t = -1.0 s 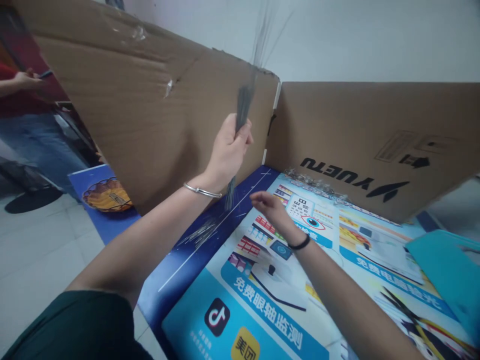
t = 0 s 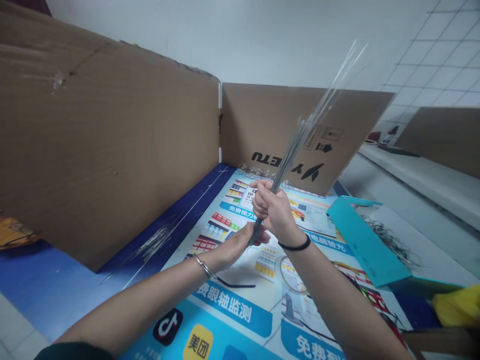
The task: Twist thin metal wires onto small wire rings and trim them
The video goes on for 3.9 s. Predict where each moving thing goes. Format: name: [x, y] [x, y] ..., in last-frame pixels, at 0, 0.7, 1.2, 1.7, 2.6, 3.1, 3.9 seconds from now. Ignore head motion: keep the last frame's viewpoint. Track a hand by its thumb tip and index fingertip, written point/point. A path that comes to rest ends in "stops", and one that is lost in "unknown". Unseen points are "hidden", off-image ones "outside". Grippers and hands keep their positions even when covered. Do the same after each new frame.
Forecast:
bundle of long thin metal wires: [276, 185] [255, 209] [258, 216] [257, 216] [260, 215] [266, 216] [250, 215]
left hand: [253, 224]/[267, 236] [258, 256]/[257, 256] [259, 263]/[255, 263] [260, 264]/[257, 264] [251, 267]/[256, 257] [259, 266]/[255, 255] [258, 251]/[252, 249]
right hand: [260, 184]/[255, 187] [240, 210]/[235, 215] [240, 222]/[238, 224] [239, 222]/[237, 225] [239, 220]/[238, 221] [249, 211]/[244, 206] [233, 200]/[232, 203]

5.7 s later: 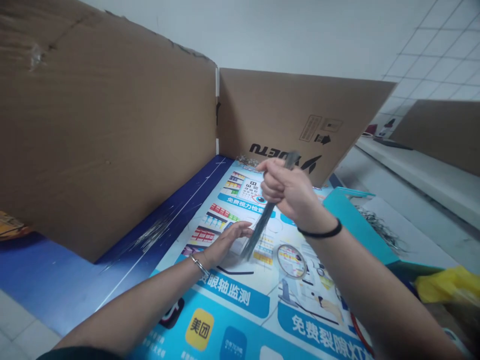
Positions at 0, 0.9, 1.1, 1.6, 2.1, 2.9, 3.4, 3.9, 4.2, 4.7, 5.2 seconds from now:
bundle of long thin metal wires: [269, 207] [331, 154] [353, 135] [272, 207] [275, 238] [195, 174] [197, 176] [201, 177] [199, 183] stops
left hand: [237, 226]/[251, 225] [231, 213]/[239, 217] [229, 211]/[236, 215] [263, 239]/[268, 227] [269, 252]/[270, 255] [193, 187]/[190, 183] [195, 190]/[193, 184] [196, 189]/[193, 184] [216, 193]/[212, 193] [241, 247]/[240, 248] [239, 245]/[237, 247]
right hand: [269, 158]/[265, 169] [358, 84]/[327, 103] [388, 61]/[338, 83] [277, 155]/[272, 163] [295, 182]/[292, 186] [292, 242]/[285, 248] unknown

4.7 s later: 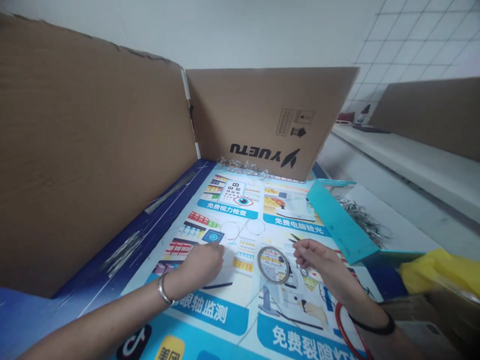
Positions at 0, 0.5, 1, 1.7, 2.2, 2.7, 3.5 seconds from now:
left hand: [219, 256]/[219, 257] [216, 254]/[216, 256] [209, 254]/[211, 255] [184, 271]/[181, 278] [184, 274]/[181, 278] [171, 285]/[171, 289] unknown
right hand: [301, 246]/[297, 249] [297, 253]/[292, 254] [291, 256]/[286, 258] [276, 283]/[275, 288] [264, 289]/[264, 293] [253, 277]/[251, 283] [253, 281]/[251, 287]

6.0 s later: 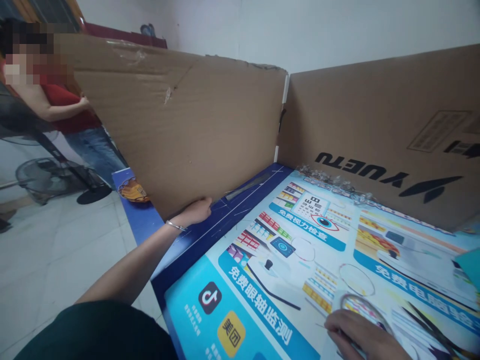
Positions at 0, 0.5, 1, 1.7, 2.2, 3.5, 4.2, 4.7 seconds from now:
bunch of short cut wire pieces: [210, 203] [212, 199] [215, 193] [305, 272] [304, 273] [298, 271] [307, 293] [317, 304]
left hand: [209, 211]/[210, 210] [211, 202]/[214, 205] [218, 195]/[220, 201] [305, 275]/[307, 291] [304, 280]/[309, 289] [302, 276]/[304, 285] [314, 309]/[312, 319] [298, 311]/[305, 298]

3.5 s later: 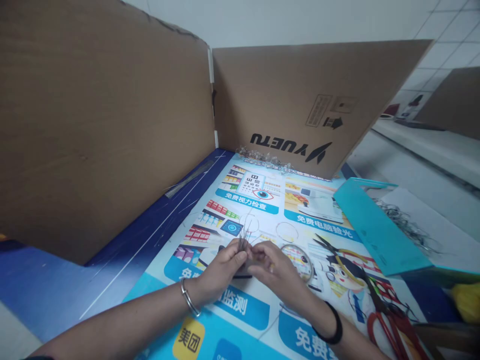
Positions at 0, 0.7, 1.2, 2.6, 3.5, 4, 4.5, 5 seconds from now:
bunch of short cut wire pieces: [243, 247] [253, 263] [262, 268] [254, 273] [255, 273] [255, 271] [266, 266] [241, 280]
left hand: [247, 250]/[250, 257] [257, 276]/[259, 283] [245, 285]/[250, 270] [178, 217]/[176, 214] [177, 217]/[175, 212] [175, 206]/[179, 207] [238, 276]/[241, 276] [228, 280]/[233, 278]
right hand: [249, 267]/[250, 255] [249, 265]/[237, 258] [259, 262]/[252, 256] [251, 265]/[245, 265] [252, 265]/[245, 264] [251, 264]/[246, 267] [252, 267]/[250, 259] [246, 271]/[243, 271]

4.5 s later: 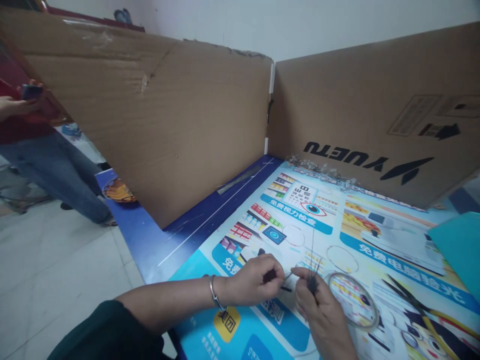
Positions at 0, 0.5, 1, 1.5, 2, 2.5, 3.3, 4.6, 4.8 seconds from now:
bunch of short cut wire pieces: [311, 285] [281, 287] [295, 287] [286, 289] [287, 290] stops
left hand: [278, 282]/[282, 284] [269, 281]/[274, 282] [185, 229]/[182, 230] [192, 223]/[190, 226] [185, 222]/[186, 227] [191, 238]/[180, 231] [179, 235]/[179, 240] [207, 222]/[207, 225] [207, 222]/[207, 226]
right hand: [295, 280]/[292, 272] [288, 281]/[284, 280] [283, 285]/[280, 275] [276, 292]/[274, 273] [277, 291]/[273, 277] [277, 291]/[272, 281] [278, 292]/[272, 283] stops

